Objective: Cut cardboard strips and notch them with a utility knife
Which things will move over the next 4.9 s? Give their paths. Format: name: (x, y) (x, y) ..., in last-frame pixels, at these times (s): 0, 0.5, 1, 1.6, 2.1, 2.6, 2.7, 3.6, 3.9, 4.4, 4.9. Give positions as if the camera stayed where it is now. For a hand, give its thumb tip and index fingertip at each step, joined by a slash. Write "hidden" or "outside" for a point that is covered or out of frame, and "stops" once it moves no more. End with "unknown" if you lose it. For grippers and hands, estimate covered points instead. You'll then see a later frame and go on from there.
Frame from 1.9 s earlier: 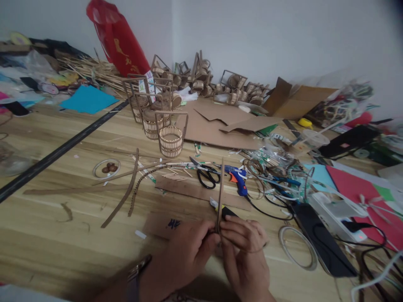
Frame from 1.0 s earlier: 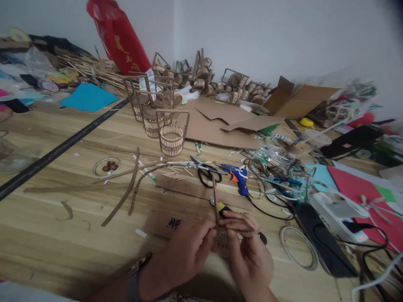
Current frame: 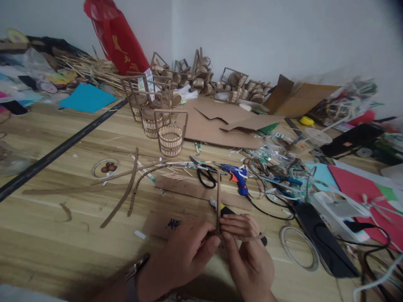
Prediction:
thin cardboard strip: (219, 220) (215, 218) (211, 206) (200, 196) (205, 200) (206, 202) stops
yellow and black utility knife: (227, 211) (227, 211) (227, 211) (228, 220) (227, 224) stops
left hand: (216, 236)/(215, 242) (211, 232)/(214, 239) (204, 216)/(205, 231) (200, 199)/(199, 212) (200, 208)/(203, 218) (200, 210)/(203, 219) (200, 210)/(204, 218) (204, 209)/(205, 222) (202, 212)/(205, 221) (203, 213)/(203, 226) (203, 212)/(203, 229)
right hand: (225, 229)/(221, 230) (223, 231)/(217, 230) (221, 218)/(219, 205) (226, 221)/(213, 210) (221, 226)/(211, 212) (221, 225)/(209, 213) stops

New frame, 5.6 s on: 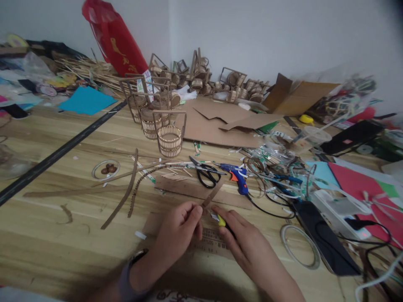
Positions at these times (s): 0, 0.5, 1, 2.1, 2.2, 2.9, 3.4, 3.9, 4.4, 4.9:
thin cardboard strip: (206, 203) (207, 203) (210, 209) (210, 208) (210, 208) (210, 207) (203, 202) (206, 205) (212, 218) (217, 219)
yellow and black utility knife: (226, 226) (226, 231) (227, 239) (231, 239) (230, 239) (232, 236) (233, 231) (225, 221) (224, 214) (224, 214)
left hand: (204, 206)/(201, 224) (203, 208)/(201, 229) (204, 214)/(200, 234) (203, 218)/(208, 227) (203, 218)/(207, 227) (204, 219)/(210, 225) (200, 208)/(200, 224) (201, 212)/(203, 225) (209, 225)/(206, 241) (209, 233)/(212, 243)
right hand: (219, 226)/(208, 211) (217, 230)/(209, 209) (219, 237)/(205, 216) (217, 241)/(206, 211) (217, 239)/(206, 211) (220, 237)/(206, 215) (221, 231)/(214, 200) (217, 222)/(214, 207) (215, 227)/(211, 227) (221, 229)/(216, 231)

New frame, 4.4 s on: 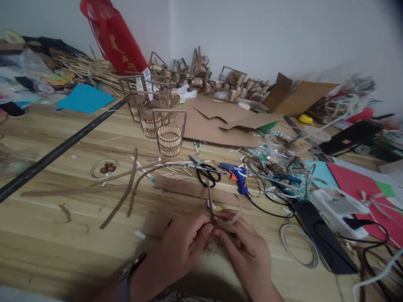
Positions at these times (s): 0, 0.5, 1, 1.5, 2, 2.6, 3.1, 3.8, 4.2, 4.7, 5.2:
thin cardboard strip: (212, 217) (217, 218) (216, 221) (216, 220) (218, 225) (216, 220) (218, 224) (217, 226) (218, 222) (217, 225) (216, 218)
left hand: (209, 225)/(205, 241) (209, 232)/(212, 242) (209, 234)/(212, 247) (212, 230)/(213, 243) (213, 235)/(215, 247) (212, 231)/(212, 245) (216, 235)/(215, 244) (213, 237)/(214, 247) (215, 232)/(216, 241) (215, 236)/(213, 252) (214, 228)/(216, 240)
right hand: (215, 226)/(210, 226) (220, 229)/(215, 230) (222, 229)/(218, 235) (223, 235)/(216, 232) (227, 235)/(222, 236) (222, 233)/(216, 235) (227, 237)/(222, 239) (230, 234)/(225, 238) (224, 232)/(219, 235) (229, 234)/(225, 236) (223, 231)/(215, 231)

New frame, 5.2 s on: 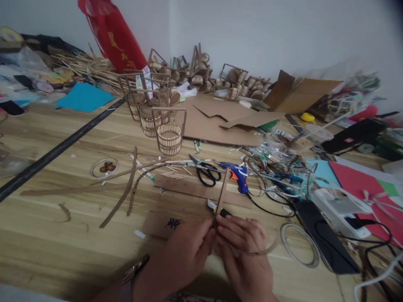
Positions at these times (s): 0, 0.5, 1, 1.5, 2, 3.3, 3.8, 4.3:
thin cardboard strip: (216, 218) (220, 225) (215, 218) (220, 225) (218, 222) (217, 227) (218, 231) (216, 222)
left hand: (214, 228)/(216, 240) (216, 238)/(214, 250) (214, 230)/(212, 245) (218, 238)/(214, 250) (215, 236)/(213, 245) (218, 238)/(213, 246) (218, 242)/(214, 250) (215, 234)/(212, 242)
right hand: (223, 231)/(215, 231) (236, 229)/(228, 231) (226, 230)/(217, 234) (236, 232)/(230, 237) (229, 232)/(222, 237) (228, 239)/(223, 244) (232, 236)/(230, 240) (227, 234)/(222, 238)

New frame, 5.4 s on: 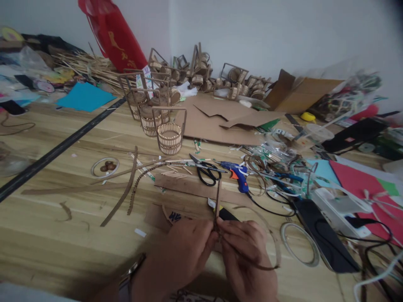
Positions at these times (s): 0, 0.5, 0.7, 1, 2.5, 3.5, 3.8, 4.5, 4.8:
thin cardboard strip: (216, 223) (220, 224) (220, 224) (217, 227) (219, 227) (222, 229) (217, 223) (218, 230) (219, 230)
right hand: (227, 233)/(222, 238) (235, 237)/(233, 243) (226, 234)/(226, 234) (224, 235)/(225, 232) (226, 232)/(224, 228) (228, 234)/(232, 242) (222, 234)/(222, 224) (220, 232)/(222, 227) (225, 235)/(225, 233)

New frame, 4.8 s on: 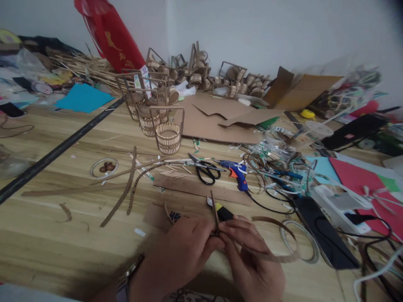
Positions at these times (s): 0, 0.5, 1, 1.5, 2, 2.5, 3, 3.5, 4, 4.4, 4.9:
right hand: (224, 234)/(224, 231) (231, 232)/(235, 233) (226, 234)/(225, 235) (223, 235)/(214, 235) (228, 237)/(225, 241) (224, 234)/(219, 236) (230, 237)/(227, 243) (227, 236)/(222, 241) (224, 235)/(221, 240) (224, 233)/(221, 236) (229, 235)/(225, 240)

